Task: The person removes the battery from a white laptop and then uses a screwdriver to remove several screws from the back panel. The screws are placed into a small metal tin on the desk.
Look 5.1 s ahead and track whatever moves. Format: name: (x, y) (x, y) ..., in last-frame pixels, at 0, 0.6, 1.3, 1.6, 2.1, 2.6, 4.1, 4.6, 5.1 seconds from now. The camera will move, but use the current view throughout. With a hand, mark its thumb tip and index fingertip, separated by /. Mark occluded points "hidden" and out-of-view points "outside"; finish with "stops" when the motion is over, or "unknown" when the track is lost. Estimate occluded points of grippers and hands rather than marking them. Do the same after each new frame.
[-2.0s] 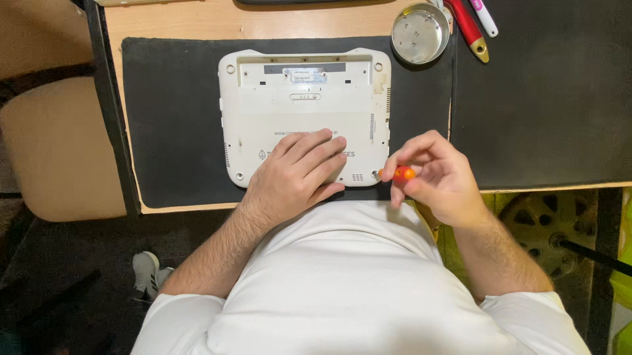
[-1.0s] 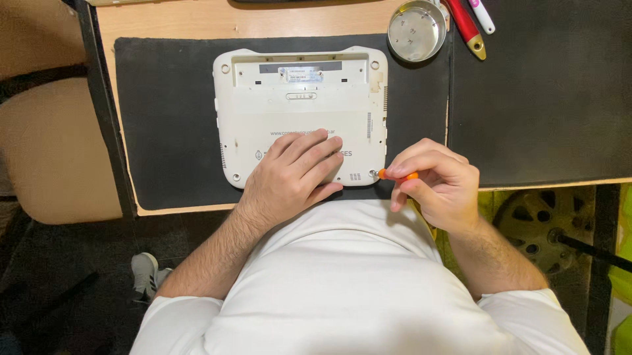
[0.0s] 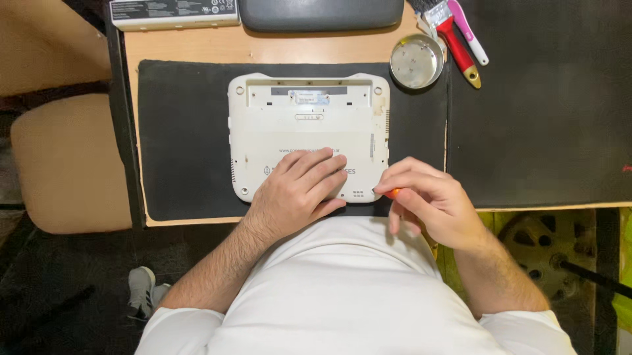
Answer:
left hand: (350, 205)/(347, 172) (385, 203)/(377, 196) (384, 201)/(376, 198) (387, 201)/(374, 198) (383, 198)/(371, 195) (380, 201)/(372, 196) (368, 203)/(368, 171) stops
right hand: (397, 190)/(379, 196) (380, 208)/(378, 194) (385, 209)/(384, 203) (380, 210)/(379, 200) (385, 211)/(376, 192) (393, 201)/(382, 204) (388, 201)/(386, 182) (387, 197)/(384, 180) (389, 210)/(388, 182)

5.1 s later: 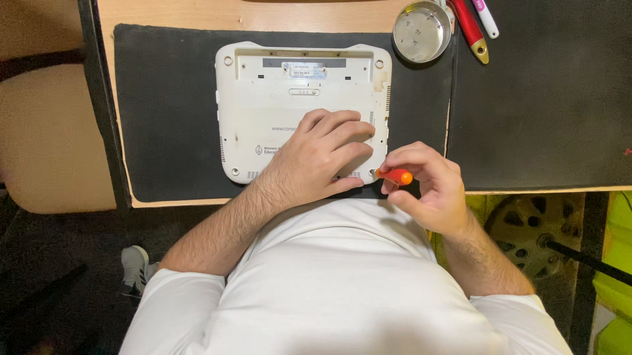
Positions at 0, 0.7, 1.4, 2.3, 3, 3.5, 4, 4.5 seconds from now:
orange and red screwdriver: (396, 177) (395, 171) (415, 163) (469, 47) (487, 119) (426, 147) (406, 147) (398, 166)
small round metal tin: (422, 33) (422, 33) (422, 33) (421, 31) (441, 101) (436, 104) stops
white laptop: (303, 114) (303, 114) (303, 114) (303, 114) (303, 114) (304, 116) (311, 114) (317, 111)
left hand: (363, 185)/(366, 151) (362, 185)/(365, 151) (364, 185)/(365, 151) (365, 182)/(364, 154) (360, 164)/(351, 160) (282, 159)/(265, 113) (308, 178)/(281, 125) (318, 171)/(293, 125)
right hand: (387, 192)/(387, 163) (393, 185)/(382, 152) (417, 170)/(411, 146) (441, 44)/(452, 46) (458, 116)/(469, 120) (392, 155)/(435, 132) (375, 150)/(416, 140) (386, 172)/(423, 166)

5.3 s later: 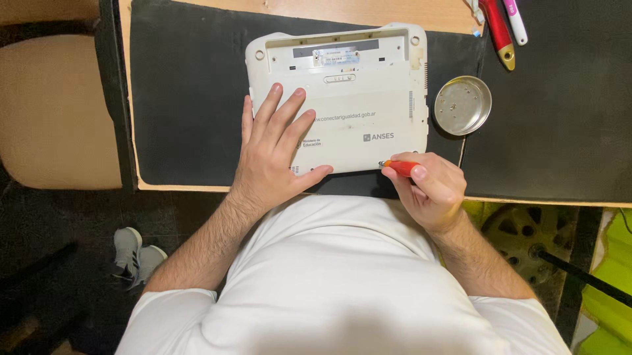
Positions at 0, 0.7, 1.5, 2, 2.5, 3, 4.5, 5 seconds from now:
orange and red screwdriver: (402, 168) (401, 168) (405, 174) (402, 168) (406, 175) (401, 171) (405, 163) (411, 159)
right hand: (388, 167)/(410, 167) (399, 174)/(410, 169) (394, 189)/(409, 171) (404, 168)/(383, 160) (395, 189)/(417, 168) (404, 167)/(384, 168) (402, 173)/(399, 159) (428, 163)/(399, 137)

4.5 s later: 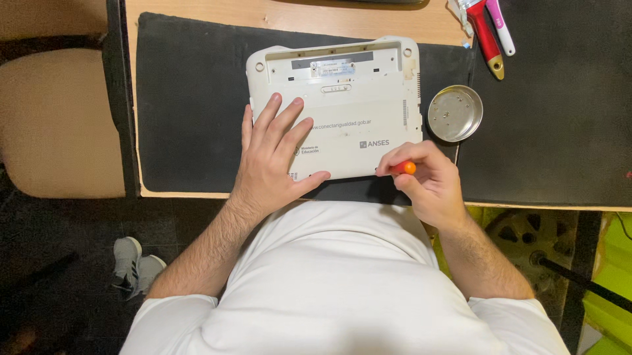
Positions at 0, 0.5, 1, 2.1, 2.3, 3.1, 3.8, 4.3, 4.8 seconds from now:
orange and red screwdriver: (402, 168) (407, 163) (490, 125) (403, 148) (340, 168) (311, 185) (313, 186) (314, 187) (308, 191)
left hand: (330, 173)/(310, 123) (330, 172)/(310, 124) (330, 172)/(311, 122) (306, 183)/(290, 141) (307, 189)/(290, 143) (304, 187)/(290, 141) (306, 184)/(290, 141) stops
right hand: (399, 177)/(396, 164) (424, 167)/(395, 143) (525, 122)/(505, 114) (380, 156)/(420, 128) (330, 171)/(333, 158) (303, 195)/(291, 188) (309, 193)/(290, 195) (307, 196)/(295, 186) (301, 201)/(297, 191)

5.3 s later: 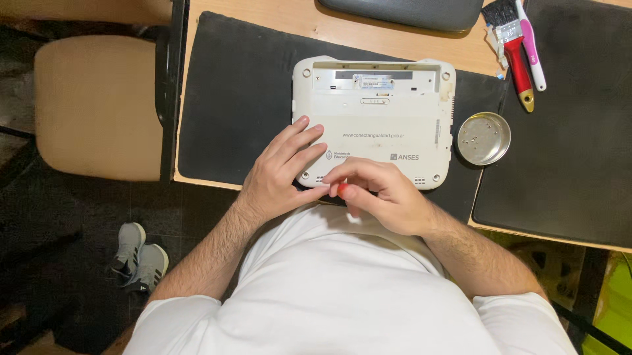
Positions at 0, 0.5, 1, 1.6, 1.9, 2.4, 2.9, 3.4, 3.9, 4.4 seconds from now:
orange and red screwdriver: (343, 188) (345, 191) (342, 185) (341, 185) (344, 183) (348, 178) (355, 176) (375, 168) (554, 148) (517, 155)
right hand: (341, 190)/(328, 189) (332, 203)/(334, 185) (341, 183)/(319, 182) (343, 178)/(319, 183) (345, 178)/(325, 185) (337, 183)/(328, 175) (341, 181)/(338, 173) (356, 176)/(359, 166) (561, 141)/(554, 142) (506, 144)/(513, 149)

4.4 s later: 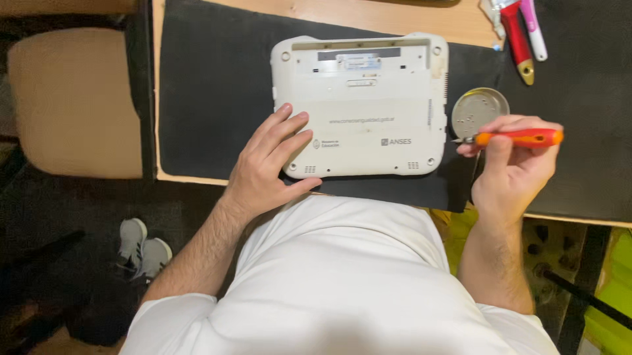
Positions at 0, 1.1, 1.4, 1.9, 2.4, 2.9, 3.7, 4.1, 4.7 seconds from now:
orange and red screwdriver: (513, 138) hidden hidden (286, 172) (288, 169) (285, 180) (281, 173) (293, 175) (291, 178)
left hand: (325, 177)/(309, 135) (311, 177)/(294, 131) (312, 178)/(293, 130) (310, 178)/(293, 130) (308, 175)/(299, 154) (307, 183)/(287, 173) (291, 172)/(278, 145) (302, 179)/(280, 142) (301, 180)/(285, 143)
right hand: (502, 126)/(510, 131) (290, 172)/(273, 162) (291, 170)/(276, 165) (284, 178)/(263, 172) (285, 174)/(271, 165) (273, 186)/(269, 182) (283, 171)/(262, 171) (276, 193)/(274, 171) (280, 190)/(266, 171)

